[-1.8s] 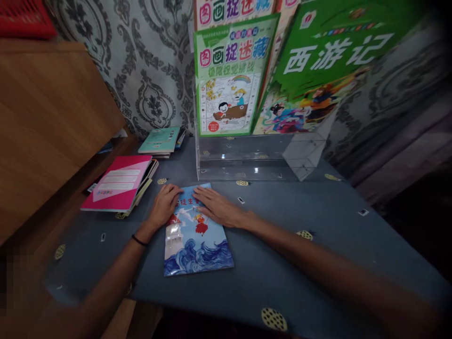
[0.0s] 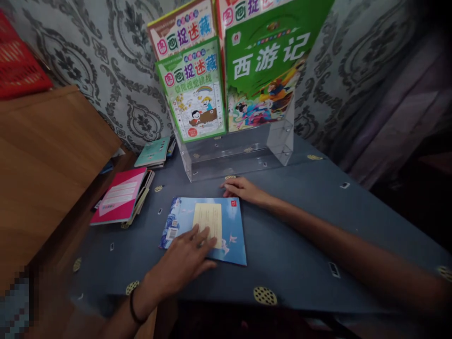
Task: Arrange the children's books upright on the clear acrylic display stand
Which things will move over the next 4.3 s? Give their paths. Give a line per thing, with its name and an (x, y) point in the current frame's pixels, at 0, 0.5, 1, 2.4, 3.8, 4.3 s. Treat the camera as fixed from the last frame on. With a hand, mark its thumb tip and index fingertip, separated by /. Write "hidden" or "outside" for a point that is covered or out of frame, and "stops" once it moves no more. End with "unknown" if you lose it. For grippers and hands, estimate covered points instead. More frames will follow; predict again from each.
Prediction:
left hand: (210, 259)/(218, 240) (174, 209)/(180, 201) (170, 212)/(175, 198) (158, 248)/(167, 242) (241, 225)/(247, 212) (218, 267)/(220, 230)
right hand: (223, 186)/(218, 190) (194, 217)/(189, 218) (185, 220)/(183, 203) (179, 250)/(161, 243) (222, 173)/(212, 179) (213, 184)/(208, 191)

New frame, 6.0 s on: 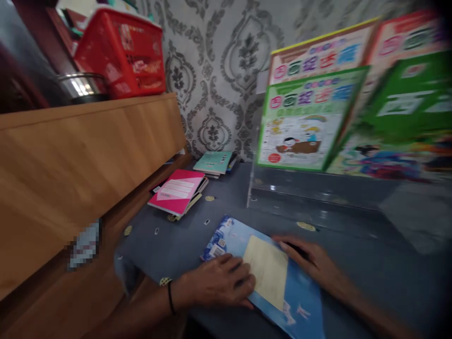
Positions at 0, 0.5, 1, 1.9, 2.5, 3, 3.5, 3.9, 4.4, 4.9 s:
blue fairy tale book: (263, 269) (250, 255) (270, 244) (251, 234) (249, 259) (246, 262) stops
left hand: (255, 313)/(251, 278) (255, 287)/(245, 271) (240, 238)/(238, 246) (225, 211)/(223, 212) (227, 239)/(222, 229) (222, 229)/(231, 217) (223, 228)/(230, 217) (221, 230)/(230, 217) (223, 227)/(226, 214) (227, 222)/(224, 225)

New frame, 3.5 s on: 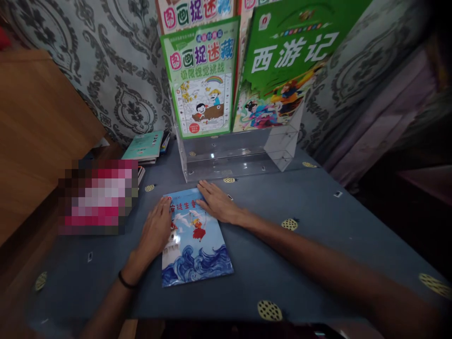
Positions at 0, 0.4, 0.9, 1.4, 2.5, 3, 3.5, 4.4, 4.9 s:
blue fairy tale book: (193, 234) (190, 234) (191, 234) (190, 236) (185, 212) (182, 170) (185, 79) (196, 41) (196, 47)
left hand: (167, 214)/(172, 200) (167, 216)/(172, 200) (167, 213)/(167, 199) (166, 209)/(166, 212) (146, 205)/(151, 196) (140, 160)/(146, 179) (139, 65)/(142, 95) (152, 42)/(153, 65) (153, 43)/(154, 68)
right hand: (195, 201)/(195, 186) (202, 252)/(198, 220) (210, 264)/(200, 235) (211, 258)/(204, 227) (216, 211)/(204, 199) (217, 166)/(207, 155) (229, 84)/(221, 68) (235, 60)/(228, 44) unknown

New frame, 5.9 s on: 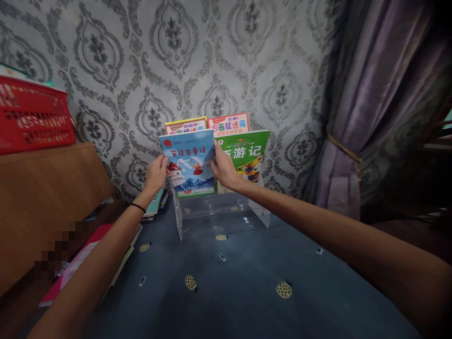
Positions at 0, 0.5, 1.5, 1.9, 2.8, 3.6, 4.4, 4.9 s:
blue fairy tale book: (190, 162) (190, 168) stops
left hand: (168, 158)/(168, 166) (170, 166)/(170, 174) (171, 166)/(172, 171) (171, 166)/(171, 172) (171, 166)/(172, 171) (172, 166)/(170, 172) (173, 169)/(171, 176) (173, 171)/(171, 177)
right hand: (211, 162)/(207, 140) (209, 162)/(207, 138) (214, 179)/(206, 162) (211, 178)/(204, 161) (213, 160)/(204, 148) (211, 146)/(202, 142) (210, 147)/(202, 139) (207, 146)/(201, 142)

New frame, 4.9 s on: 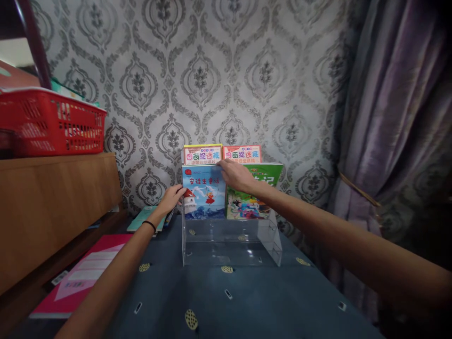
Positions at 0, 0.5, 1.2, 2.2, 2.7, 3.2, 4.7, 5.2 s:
left hand: (187, 189)/(184, 195) (185, 182)/(184, 174) (186, 176)/(184, 185) (186, 171)/(190, 165) (185, 178)/(188, 166) (187, 180)/(186, 168) unknown
right hand: (223, 171)/(217, 167) (222, 172)/(216, 168) (215, 166)/(209, 164) (216, 167)/(210, 165) (217, 169)/(211, 168) (217, 170)/(213, 169) (224, 178)/(219, 166) (227, 177)/(220, 167)

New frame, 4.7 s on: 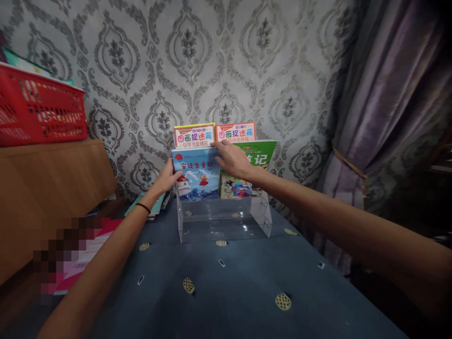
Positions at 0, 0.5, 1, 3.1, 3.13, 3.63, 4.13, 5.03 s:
pink book with pale label: (85, 254) (85, 254) (85, 254) (85, 254) (85, 254) (95, 246) (99, 248) (176, 294)
right hand: (216, 158)/(211, 146) (219, 156)/(212, 147) (219, 156)/(212, 149) (196, 263)/(191, 266) (193, 268)/(188, 271) (186, 275)/(183, 280) (187, 276)/(183, 282) (189, 287)/(180, 289)

